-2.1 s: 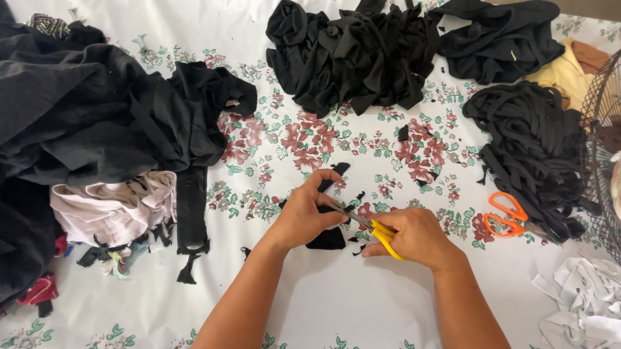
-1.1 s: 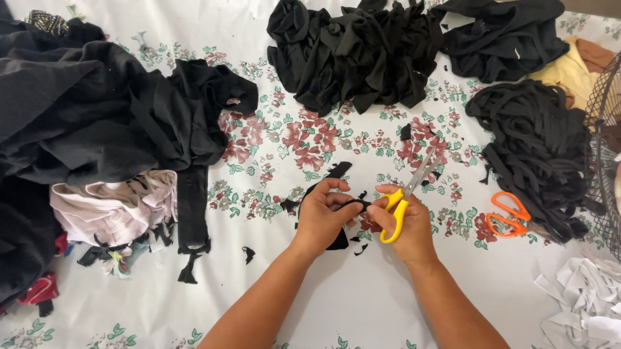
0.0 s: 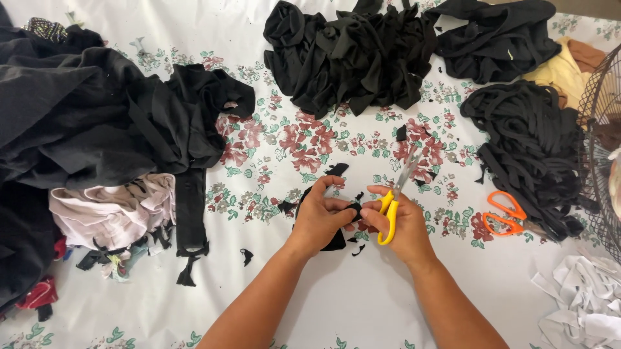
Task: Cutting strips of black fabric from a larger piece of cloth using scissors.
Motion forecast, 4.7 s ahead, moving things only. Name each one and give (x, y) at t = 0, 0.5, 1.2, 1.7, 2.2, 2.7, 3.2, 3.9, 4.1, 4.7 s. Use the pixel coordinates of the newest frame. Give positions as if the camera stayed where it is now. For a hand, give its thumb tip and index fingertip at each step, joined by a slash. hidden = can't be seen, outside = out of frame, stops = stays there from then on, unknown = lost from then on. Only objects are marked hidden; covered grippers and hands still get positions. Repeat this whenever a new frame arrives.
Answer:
yellow-handled scissors: (393, 201) (398, 199) (369, 216) (363, 215) (360, 214) (361, 216) (380, 203) (379, 210) (372, 210) (402, 197)
narrow black fabric strip: (342, 215) (342, 213) (335, 201) (339, 199) (339, 200) (337, 200) (333, 203) (344, 206) stops
left hand: (353, 212)/(342, 185) (357, 217)/(346, 186) (341, 199)/(324, 176) (341, 199)/(325, 174) (341, 199)/(325, 178) (342, 201)/(325, 179) (341, 196)/(323, 173) (353, 207)/(336, 175) (348, 205)/(333, 175) (356, 208)/(359, 203)
right hand: (368, 212)/(369, 190) (369, 212)/(372, 192) (350, 236)/(366, 191) (346, 243)/(360, 196) (346, 241)/(360, 199) (347, 243)/(358, 202) (359, 215)/(370, 188) (360, 214)/(369, 186) (355, 216)/(366, 188) (373, 204)/(380, 184)

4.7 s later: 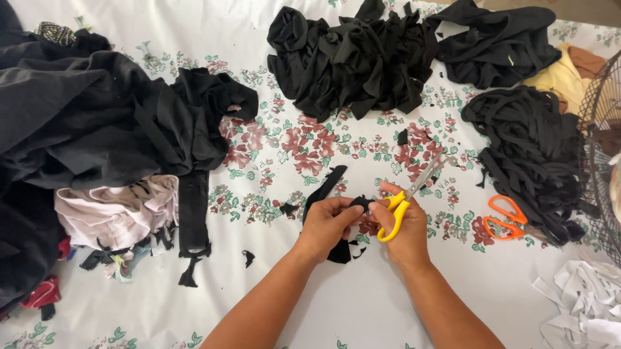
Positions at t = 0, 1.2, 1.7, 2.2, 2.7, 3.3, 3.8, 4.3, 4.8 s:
yellow-handled scissors: (404, 200) (429, 191) (476, 191) (394, 204) (455, 189) (399, 206) (386, 197) (388, 203) (410, 182)
narrow black fabric strip: (349, 207) (354, 212) (388, 189) (357, 214) (378, 185) (352, 202) (345, 197) (350, 209) (389, 181)
left hand: (358, 210)/(361, 206) (315, 180)/(315, 164) (311, 187)/(311, 179) (353, 218)/(356, 197) (313, 179)/(319, 180) (347, 229)/(357, 200) (358, 220)/(356, 183) (355, 230)/(363, 205) (391, 191)/(387, 162)
right hand: (375, 206)/(382, 187) (408, 190)/(410, 177) (465, 176)/(465, 171) (368, 212)/(369, 198) (430, 183)/(435, 176) (372, 209)/(375, 196) (363, 201)/(361, 187) (367, 203)/(361, 198) (405, 188)/(386, 176)

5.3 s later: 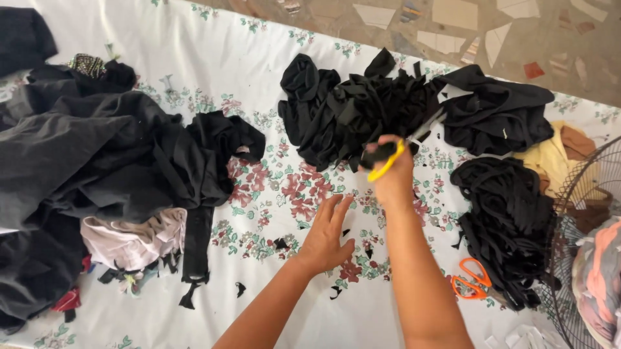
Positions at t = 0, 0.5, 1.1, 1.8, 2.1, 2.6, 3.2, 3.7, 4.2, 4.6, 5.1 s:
yellow-handled scissors: (400, 148) (371, 154) (347, 181) (258, 211) (263, 207) (395, 235) (295, 242) (387, 214) (440, 245) (371, 249) (363, 278)
large charcoal-black garment: (103, 155) (103, 155) (103, 155) (103, 155) (100, 161) (266, 205) (245, 209) (281, 195) (329, 210) (315, 207) (313, 206)
pale pink fabric bundle: (133, 238) (133, 238) (133, 238) (133, 238) (133, 238) (133, 238) (133, 238) (133, 238) (156, 251) (151, 245) (111, 229)
wide black fabric band: (197, 245) (197, 245) (197, 245) (197, 245) hidden hidden hidden hidden (205, 224) (190, 205) (142, 176)
left hand: (351, 244)/(348, 198) (385, 319)/(403, 273) (310, 244)/(323, 220) (116, 214)/(67, 201) (186, 215)/(174, 194) (284, 273)/(297, 254) (301, 271)/(293, 239) (294, 249)/(285, 218) (258, 235)/(246, 204) (245, 217)/(222, 186) (198, 180)/(168, 161)
right hand: (371, 159)/(381, 140) (345, 151)/(358, 142) (327, 183)/(340, 173) (241, 216)/(248, 201) (247, 204)/(245, 198) (370, 234)/(377, 213) (291, 246)/(290, 220) (362, 211)/(374, 201) (422, 245)/(426, 227) (361, 246)/(385, 227) (355, 265)/(377, 252)

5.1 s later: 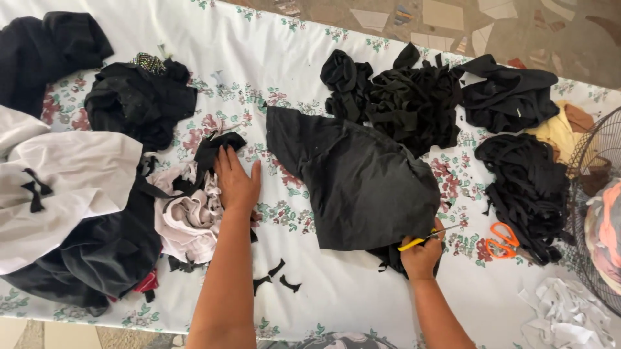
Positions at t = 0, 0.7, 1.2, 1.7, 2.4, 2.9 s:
yellow-handled scissors: (421, 239) (423, 232) (423, 222) (434, 211) (425, 205) (443, 208)
pale pink fabric bundle: (186, 215) (197, 229) stops
wide black fabric band: (221, 160) (247, 217) (251, 227) stops
left hand: (260, 164)/(229, 147) (288, 192)/(274, 172) (313, 197)/(301, 174) (317, 199)/(301, 176) (316, 208)/(328, 180) (309, 203)/(303, 186)
right hand: (410, 230)/(432, 215) (405, 223)/(434, 207) (410, 219)/(432, 203) (417, 208)/(435, 195) (411, 201)/(434, 187) (421, 205)/(434, 192)

